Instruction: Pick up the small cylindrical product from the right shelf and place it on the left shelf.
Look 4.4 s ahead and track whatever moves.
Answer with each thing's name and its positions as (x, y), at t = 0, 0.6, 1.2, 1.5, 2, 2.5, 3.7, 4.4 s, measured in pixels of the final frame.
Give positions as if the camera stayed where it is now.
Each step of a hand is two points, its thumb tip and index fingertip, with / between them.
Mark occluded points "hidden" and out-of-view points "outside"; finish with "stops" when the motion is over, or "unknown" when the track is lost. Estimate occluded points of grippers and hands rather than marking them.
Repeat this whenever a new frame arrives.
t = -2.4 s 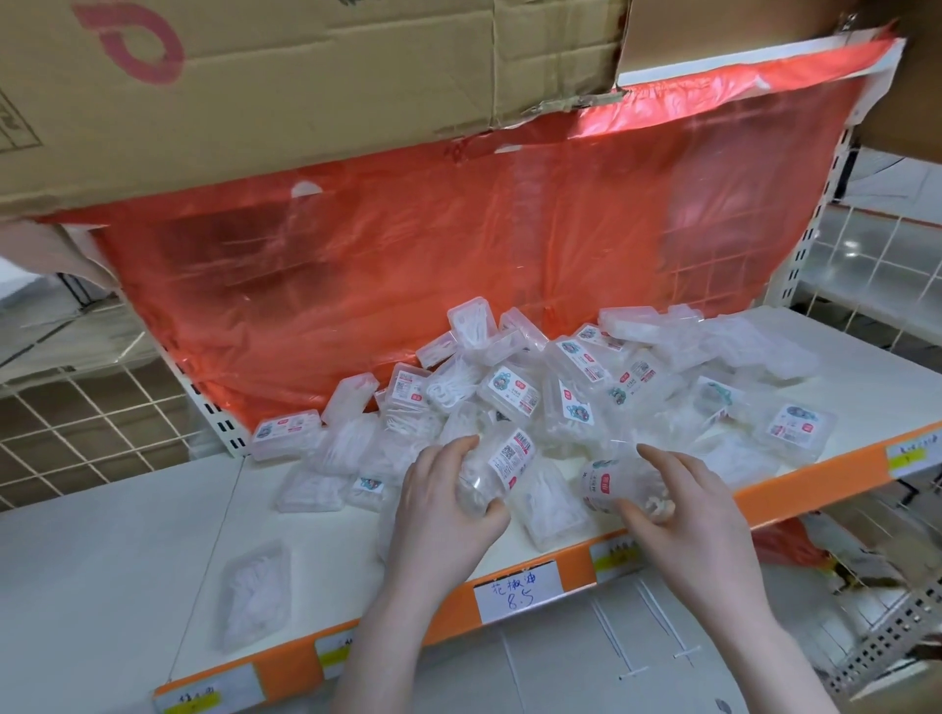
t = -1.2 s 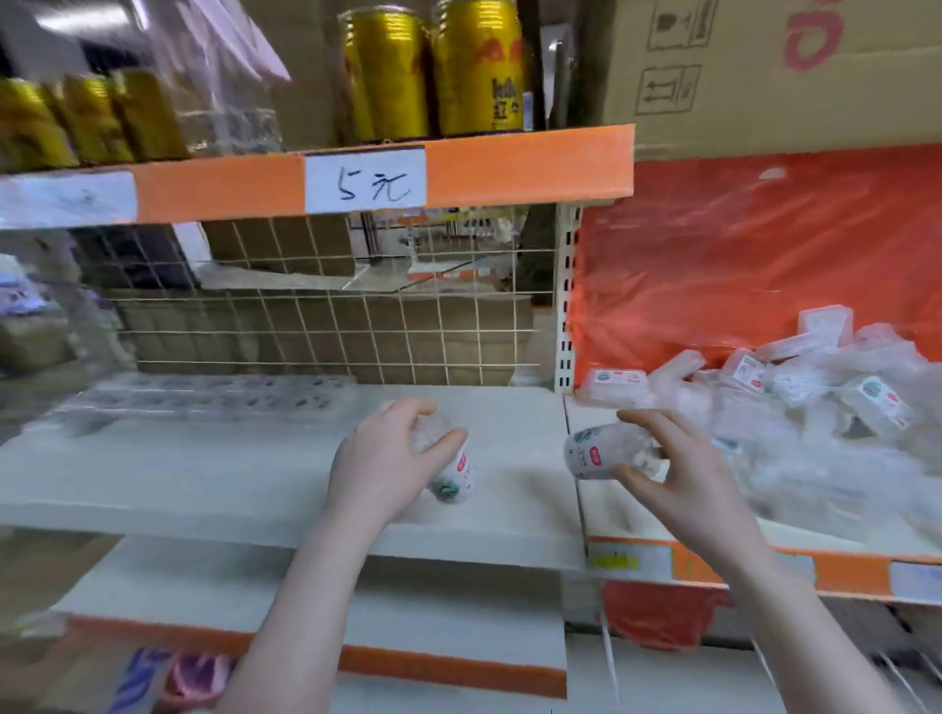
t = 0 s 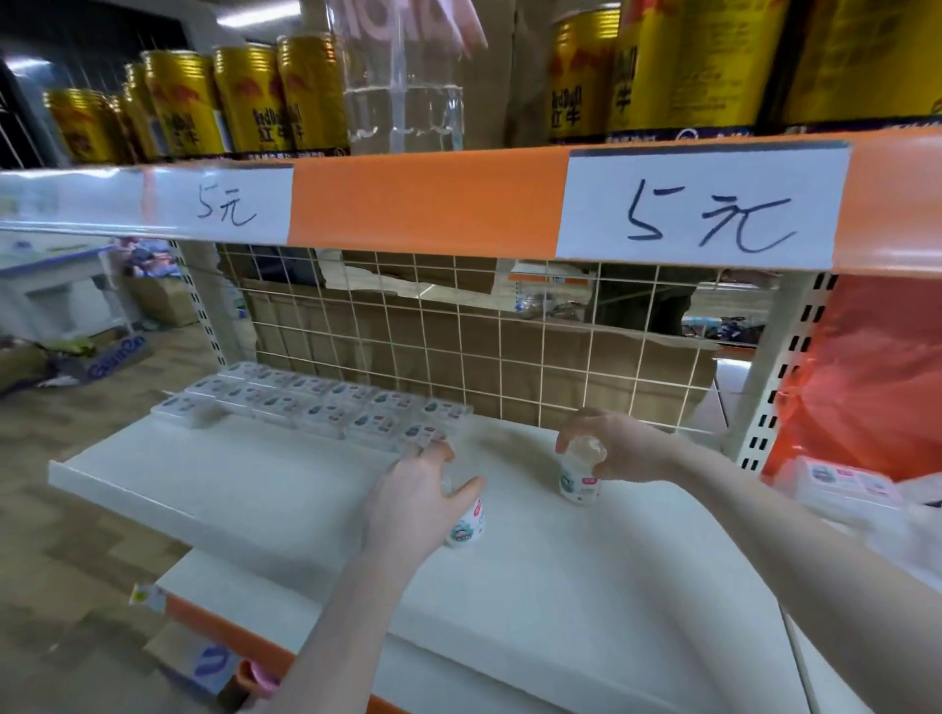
clear cylindrical swab jar: (464, 515) (471, 524) (471, 515) (469, 517) (469, 519) (482, 511) (603, 419) (591, 439)
clear cylindrical swab jar: (580, 471) (548, 448) (521, 424) (536, 426) (545, 432) stops
left hand: (481, 469)/(454, 442) (489, 477)/(465, 449) (494, 495)/(475, 445) (477, 498)/(489, 441) (474, 499)/(493, 446) (486, 493)/(503, 441) (607, 410)/(623, 378) (596, 431)/(614, 403)
right hand: (600, 469)/(556, 449) (550, 449)/(532, 413) (531, 420)/(503, 388) (547, 424)/(518, 391) (553, 429)/(526, 393) (600, 426)/(571, 385) (712, 525)/(707, 509) (712, 525)/(706, 510)

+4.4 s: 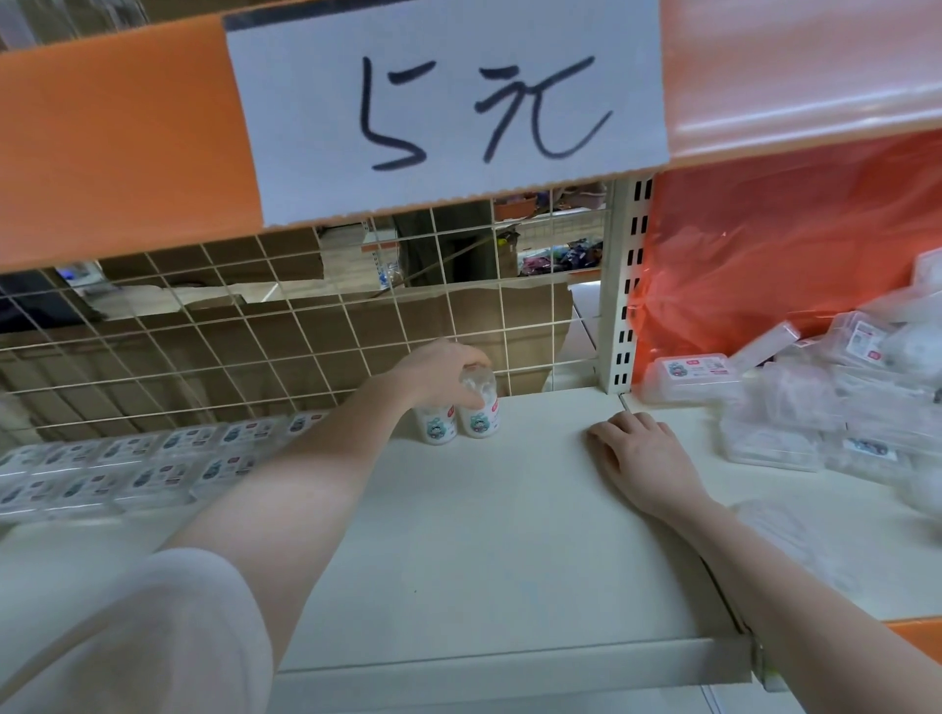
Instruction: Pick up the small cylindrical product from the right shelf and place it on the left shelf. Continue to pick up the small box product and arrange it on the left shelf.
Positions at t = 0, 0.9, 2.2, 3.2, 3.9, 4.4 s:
left hand: (479, 396)/(490, 361) (487, 379)/(484, 352) (677, 518)/(642, 458) (750, 380)/(717, 338) (725, 394)/(701, 360) (717, 411)/(686, 366)
right hand: (604, 448)/(596, 435) (605, 440)/(589, 423) outside outside (931, 422)/(931, 389) (916, 430)/(913, 399)

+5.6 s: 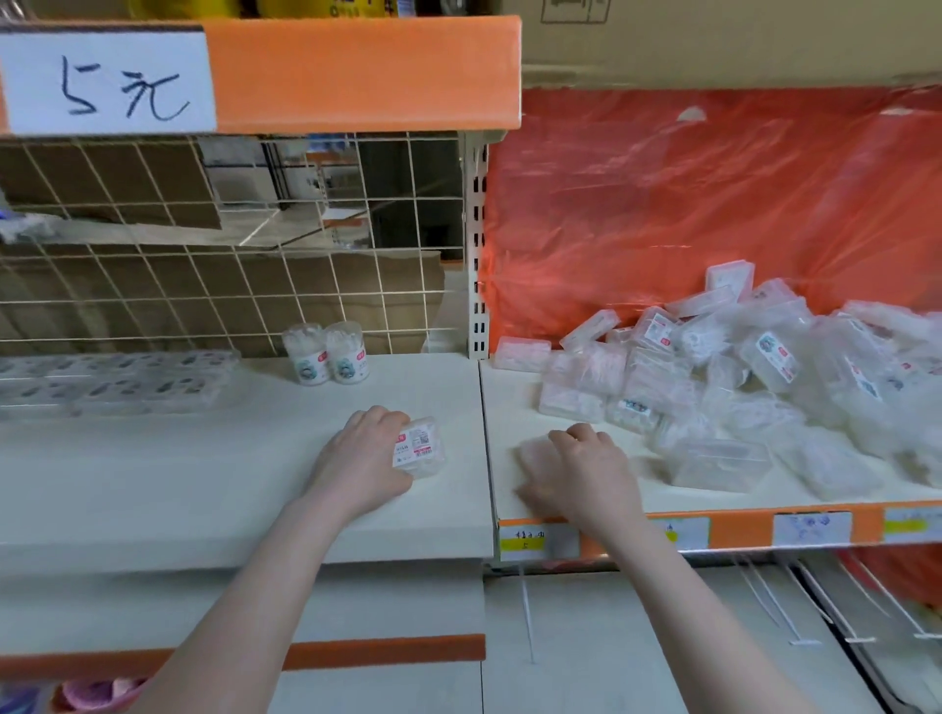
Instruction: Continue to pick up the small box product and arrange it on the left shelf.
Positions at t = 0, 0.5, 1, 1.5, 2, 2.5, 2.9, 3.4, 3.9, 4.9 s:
small clear floss pick box: (414, 446) (404, 452) (398, 454) (390, 468) (285, 478) (163, 481) (23, 498) outside outside outside
small clear floss pick box: (542, 464) (548, 459) (553, 449) (535, 465) (438, 455) (311, 431) (186, 435) outside outside outside
left hand: (406, 462)/(411, 411) (399, 464)/(407, 414) (394, 468)/(399, 416) (378, 479)/(391, 430) (265, 494)/(283, 436) (140, 498)/(153, 437) outside/(15, 446) outside outside outside
right hand: (523, 477)/(554, 446) (549, 459)/(535, 444) (557, 433)/(552, 410) (527, 488)/(541, 446) (432, 478)/(444, 423) (304, 448)/(317, 401) (183, 457)/(199, 416) outside/(5, 434) outside outside

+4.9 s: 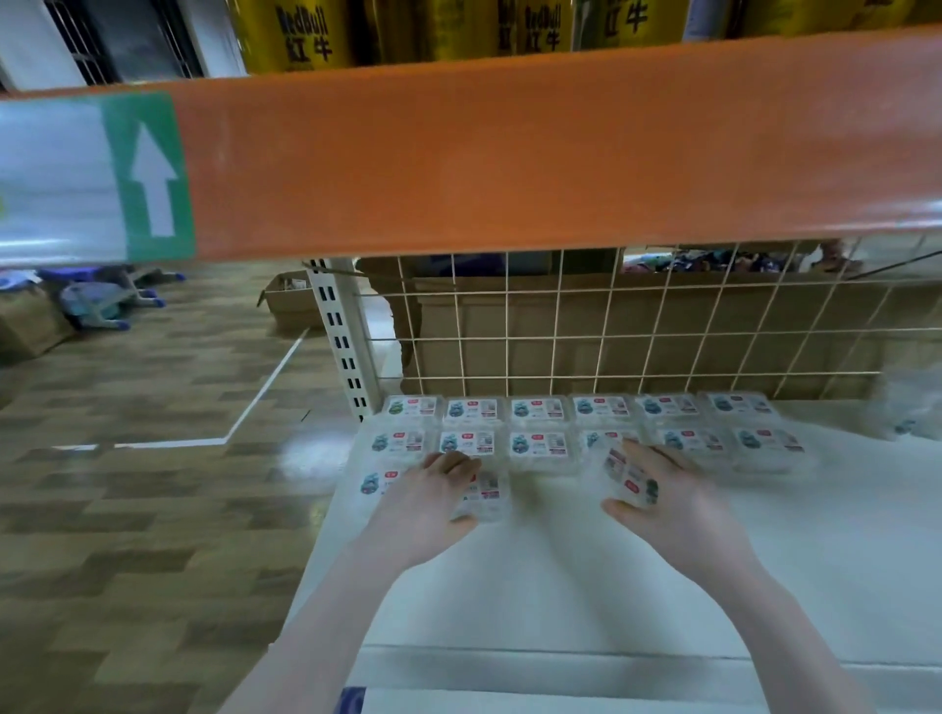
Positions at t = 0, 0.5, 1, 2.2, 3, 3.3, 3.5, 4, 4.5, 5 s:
small clear floss pick box: (627, 476) (624, 500) (592, 536) (555, 502) (542, 492) (541, 491) (544, 494) (544, 494) (544, 494) hidden
left hand: (477, 500)/(482, 451) (465, 543)/(469, 497) (468, 524)/(464, 484) (437, 559)/(424, 508) (440, 554)/(423, 502) (443, 559)/(426, 504) (442, 563)/(427, 508) (498, 559)/(473, 494) outside/(878, 528) outside
right hand: (602, 495)/(617, 425) (597, 513)/(623, 454) (585, 506)/(604, 520) (569, 508)/(558, 469) (566, 551)/(559, 512) (567, 547)/(562, 508) (581, 551)/(584, 508) (751, 602)/(771, 571) outside outside

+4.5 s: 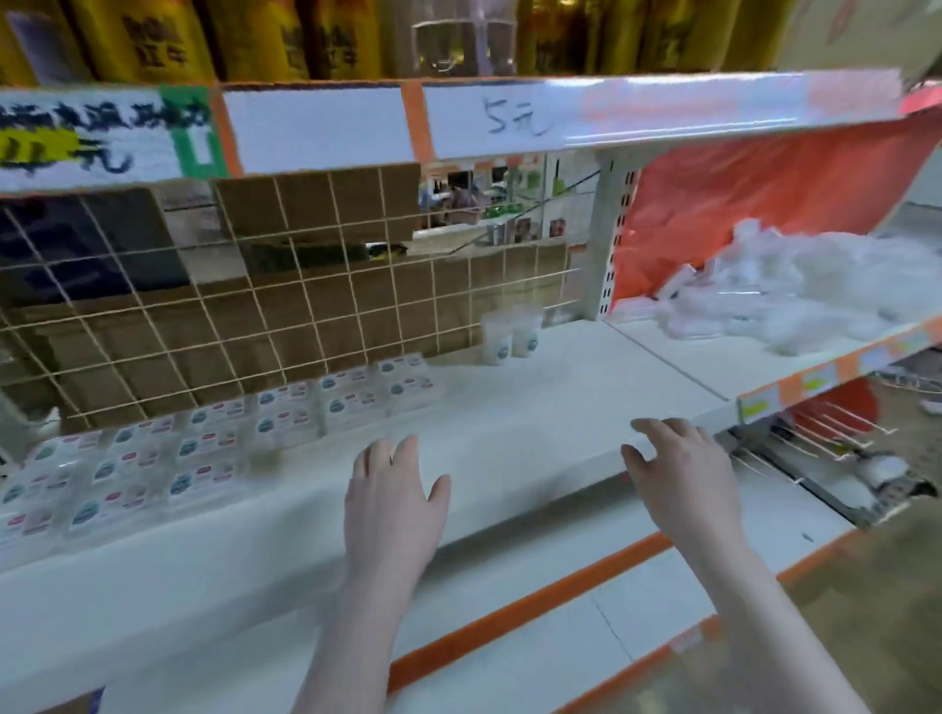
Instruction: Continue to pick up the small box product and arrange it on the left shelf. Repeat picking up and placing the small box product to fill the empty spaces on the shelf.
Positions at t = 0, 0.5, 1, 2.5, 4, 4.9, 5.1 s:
small clear floss pick box: hidden hidden (740, 281) (729, 282) (726, 286) (684, 394) (622, 463)
small clear floss pick box: hidden hidden hidden (784, 289) (770, 283) (696, 341) (644, 389)
left hand: (444, 460)/(410, 418) (652, 389)/(618, 356) (708, 318)/(682, 296) (716, 298)/(685, 285) (707, 308)/(674, 284) (649, 419)/(599, 372) (593, 483)/(526, 429)
right hand: (632, 441)/(637, 419) (787, 415)/(791, 396) (810, 351)/(817, 331) (789, 282)/(788, 279) (767, 294)/(761, 270) (703, 362)/(683, 323) (652, 407)/(629, 362)

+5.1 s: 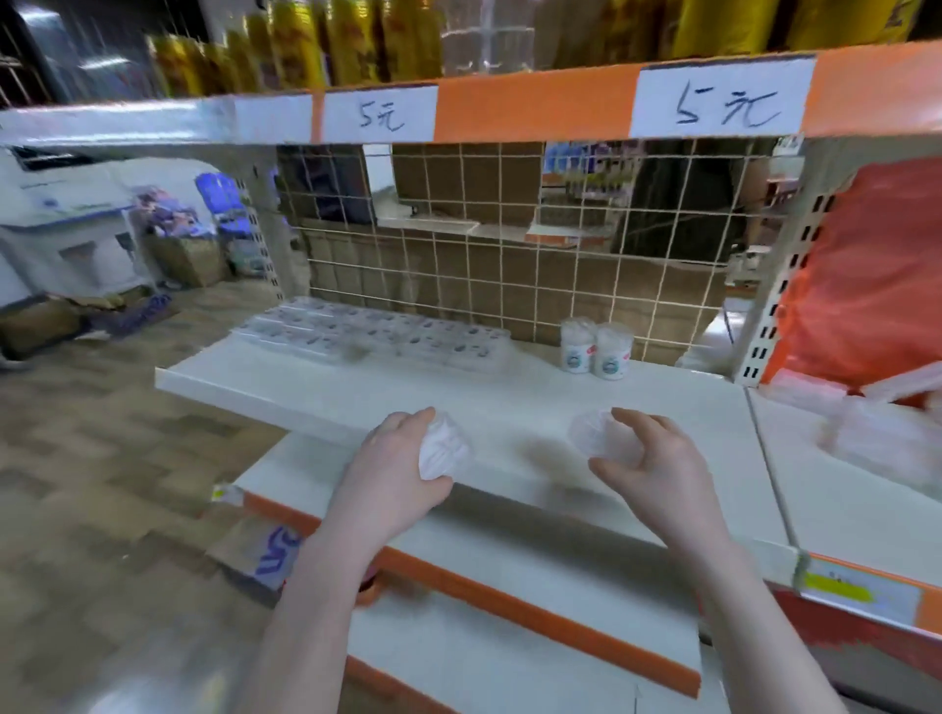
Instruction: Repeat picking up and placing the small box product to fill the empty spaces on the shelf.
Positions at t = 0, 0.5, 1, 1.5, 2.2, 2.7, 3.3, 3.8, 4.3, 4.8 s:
small clear floss pick box: (440, 448) (289, 426) (278, 357) (275, 338) (279, 340) (280, 345) (278, 346) (270, 345) (280, 353) (357, 371)
small clear floss pick box: (603, 439) (417, 395) (368, 348) (361, 357) (369, 361) (359, 359) (363, 354) stops
left hand: (453, 469)/(433, 394) (296, 441)/(283, 379) (282, 365)/(274, 321) (274, 350)/(274, 312) (275, 350)/(282, 313) (276, 354)/(284, 317) (276, 352)/(284, 314) (269, 352)/(280, 313) (277, 361)/(295, 324) (357, 379)/(373, 339)
right hand: (596, 460)/(610, 406) (414, 408)/(426, 376) (372, 356)/(380, 345) (363, 346)/(375, 348) (369, 377)/(389, 357) (362, 376)/(380, 346) (372, 380)/(381, 360) (370, 388)/(375, 362) (402, 396)/(408, 377) (485, 403)/(489, 391)

